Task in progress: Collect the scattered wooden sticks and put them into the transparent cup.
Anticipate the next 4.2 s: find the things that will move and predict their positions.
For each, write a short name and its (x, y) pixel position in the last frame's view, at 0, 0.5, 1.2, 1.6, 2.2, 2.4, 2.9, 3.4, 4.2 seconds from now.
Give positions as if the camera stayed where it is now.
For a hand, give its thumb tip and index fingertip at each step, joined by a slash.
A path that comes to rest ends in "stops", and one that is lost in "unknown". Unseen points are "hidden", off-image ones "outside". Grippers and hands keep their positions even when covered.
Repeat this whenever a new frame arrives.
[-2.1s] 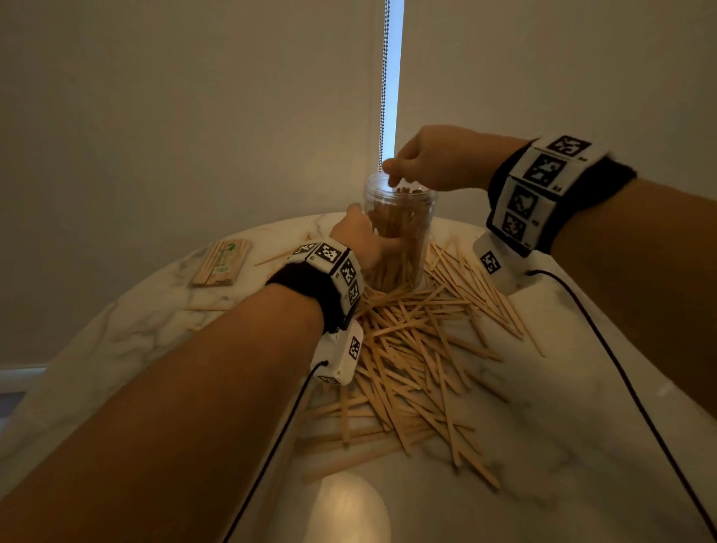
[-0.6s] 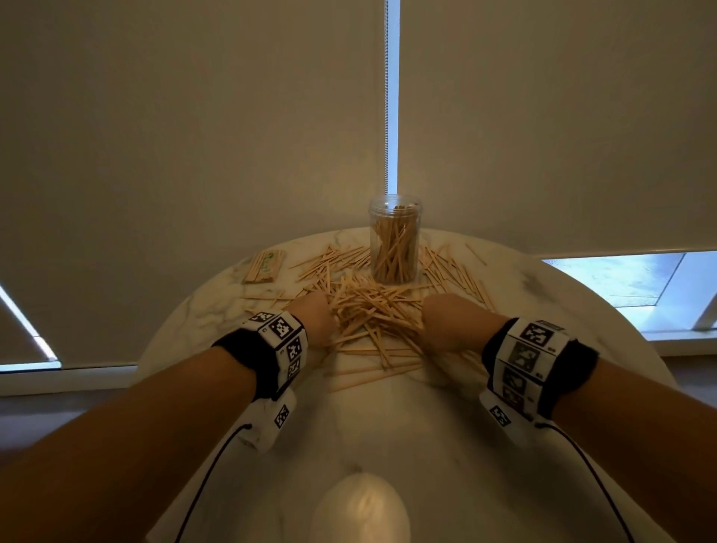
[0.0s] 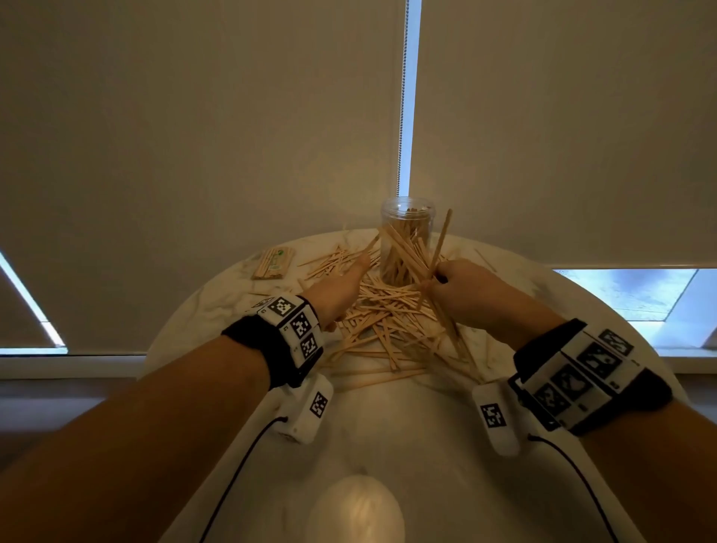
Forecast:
bundle of wooden sticks: (431, 282) (375, 265) (396, 240) (396, 227) (349, 201) (353, 200) (421, 237) (414, 253) (425, 227)
left hand: (368, 249)/(362, 293) (382, 243)/(388, 269) (406, 214)/(421, 246) (408, 207)/(428, 233) (360, 173)/(365, 209) (366, 178)/(368, 215) (439, 247)/(426, 272) (435, 267)/(419, 278) (357, 179)/(389, 211)
right hand: (419, 277)/(420, 290) (374, 268)/(374, 282) (419, 188)/(420, 168) (416, 194)/(409, 191) (376, 270)/(377, 284) (372, 280)/(372, 280) (417, 191)/(456, 163) (416, 211)/(419, 238) (458, 192)/(463, 231)

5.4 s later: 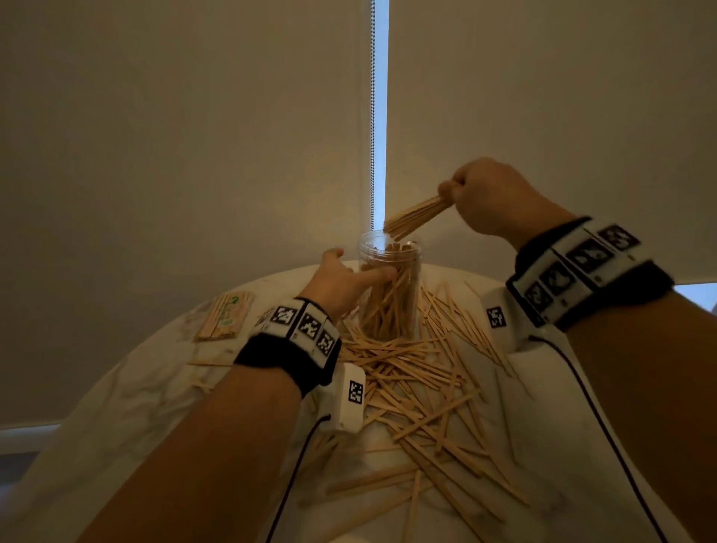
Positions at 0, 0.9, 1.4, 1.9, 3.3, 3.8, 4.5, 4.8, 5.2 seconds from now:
bundle of wooden sticks: hidden hidden hidden (365, 396) (358, 350) (339, 347) (362, 342) (386, 351) (314, 332)
left hand: (400, 266)/(343, 250) (397, 298)/(365, 292) (342, 452)/(299, 386) (336, 428)/(323, 397) (365, 275)/(340, 292) (337, 279)/(350, 306) (379, 286)/(402, 313) (438, 310)/(433, 350) (303, 253)/(311, 276)
right hand: (440, 180)/(449, 198) (390, 214)/(401, 231) (363, 407)/(394, 372) (394, 411)/(415, 402) (340, 361)/(340, 379) (345, 373)/(332, 370) (364, 240)/(349, 298) (350, 210)/(356, 217) (338, 382)/(361, 316)

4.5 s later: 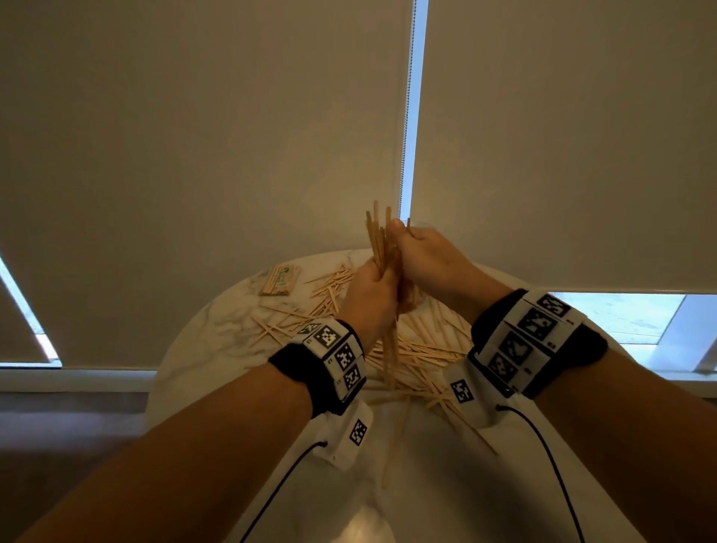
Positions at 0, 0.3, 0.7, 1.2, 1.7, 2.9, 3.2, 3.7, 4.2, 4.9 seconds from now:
bundle of wooden sticks: (387, 280) (401, 282) (358, 272) (367, 259) (368, 263) (397, 310) (397, 300) (403, 302) (441, 199) (414, 244)
left hand: (399, 245)/(413, 267) (433, 259)/(429, 283) (355, 224)/(359, 238) (357, 226)/(370, 242) (367, 230)/(386, 244) (416, 288)/(403, 307) (387, 281)/(382, 293) (394, 262)/(385, 304) (378, 235)/(380, 235) (425, 259)/(407, 240)
right hand: (392, 216)/(381, 253) (386, 197)/(388, 203) (373, 289)/(387, 266) (369, 311)/(378, 316) (363, 310)/(366, 300) (410, 322)/(414, 319) (409, 309)/(417, 303) (396, 315)/(416, 310) (449, 182)/(461, 202) (402, 230)/(424, 228)

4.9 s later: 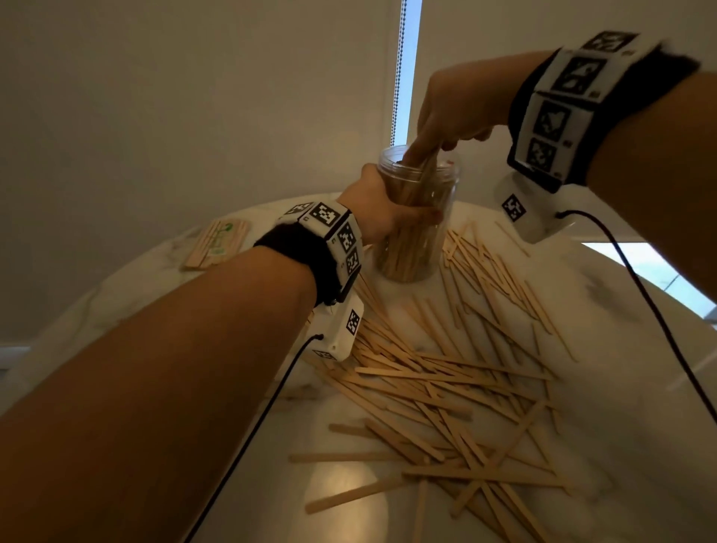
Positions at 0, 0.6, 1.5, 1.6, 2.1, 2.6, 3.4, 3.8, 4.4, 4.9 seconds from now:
bundle of wooden sticks: hidden hidden hidden hidden hidden hidden (503, 423) (526, 379) (541, 329) (405, 265)
left hand: (440, 210)/(406, 179) (435, 212)/(392, 178) (373, 253)/(339, 236) (343, 284)/(321, 271) (356, 390)/(334, 302) (321, 416)/(278, 337) (326, 407)/(309, 375) (317, 395)/(298, 385) (297, 316)/(301, 324) (436, 185)/(435, 234)
right hand: (403, 161)/(439, 157) (411, 153)/(411, 158) (411, 234)/(432, 259) (407, 360)/(449, 327) (435, 426)/(456, 365) (452, 438)/(499, 415) (499, 423)/(527, 429) (518, 389)/(525, 391) (542, 315)/(531, 326) (406, 264)/(388, 261)

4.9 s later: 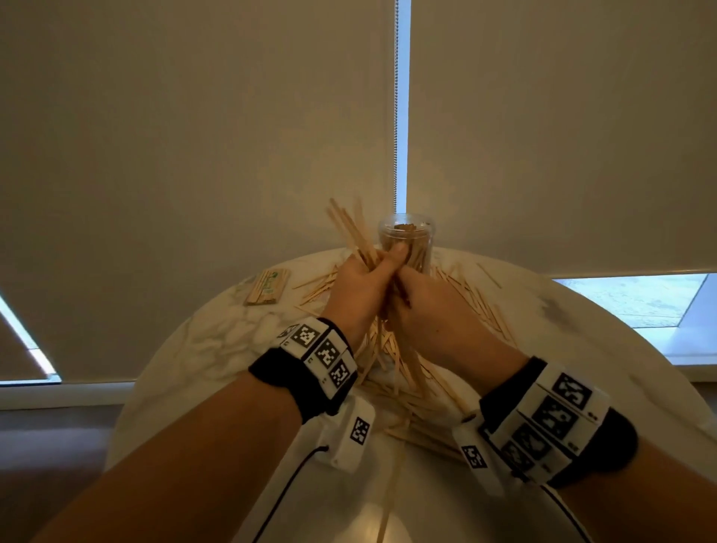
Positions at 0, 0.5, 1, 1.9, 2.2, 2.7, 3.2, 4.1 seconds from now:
bundle of wooden sticks: (387, 286) (345, 275) (348, 257) (348, 243) (352, 250) (396, 244) (356, 222) (414, 258)
left hand: (400, 243)/(403, 269) (335, 240)/(352, 249) (336, 222)/(357, 229) (340, 214)/(356, 224) (338, 213)/(362, 223) (389, 204)/(427, 228) (351, 188)/(370, 218) (438, 257)/(438, 272)
right hand: (386, 284)/(378, 284) (361, 289)/(363, 289) (388, 260)/(388, 266) (364, 269)/(360, 270) (378, 242)/(377, 248) (403, 212)/(403, 211) (381, 284)/(378, 286) (412, 203)/(397, 227)

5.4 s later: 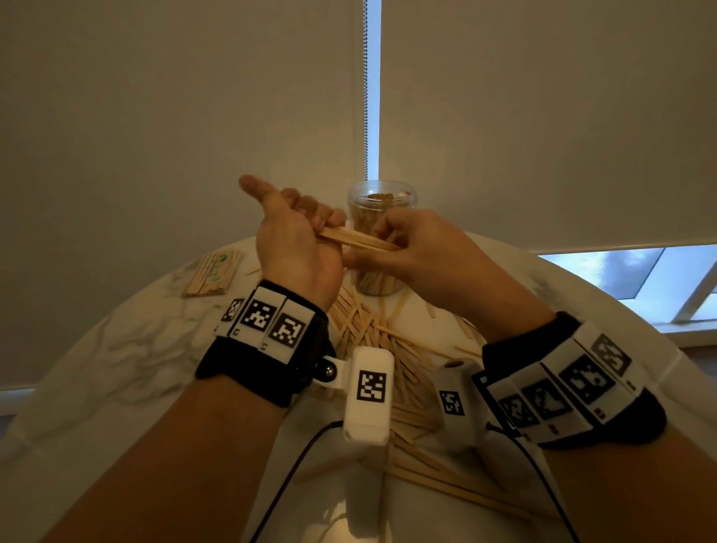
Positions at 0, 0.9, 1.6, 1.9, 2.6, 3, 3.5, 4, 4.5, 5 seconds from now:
bundle of wooden sticks: (358, 240) (415, 157) (384, 200) (386, 196) (386, 206) (387, 211) (383, 214) hidden hidden hidden
left hand: (249, 172)/(298, 201) (389, 215)/(338, 194) (405, 230)/(353, 189) (405, 226)/(353, 188) (403, 230)/(353, 191) (406, 232)/(353, 190) (405, 234)/(354, 190) (403, 234)/(352, 191) (408, 234)/(355, 192) (351, 250)/(323, 232)
right hand: (345, 249)/(370, 253) (423, 135)/(432, 151) (364, 187)/(390, 179) (375, 178)/(397, 178) (381, 188)/(380, 190) (373, 184)/(388, 193) (374, 192)/(369, 194) (388, 183)/(381, 176) (374, 175)/(378, 172) (453, 177)/(458, 194)

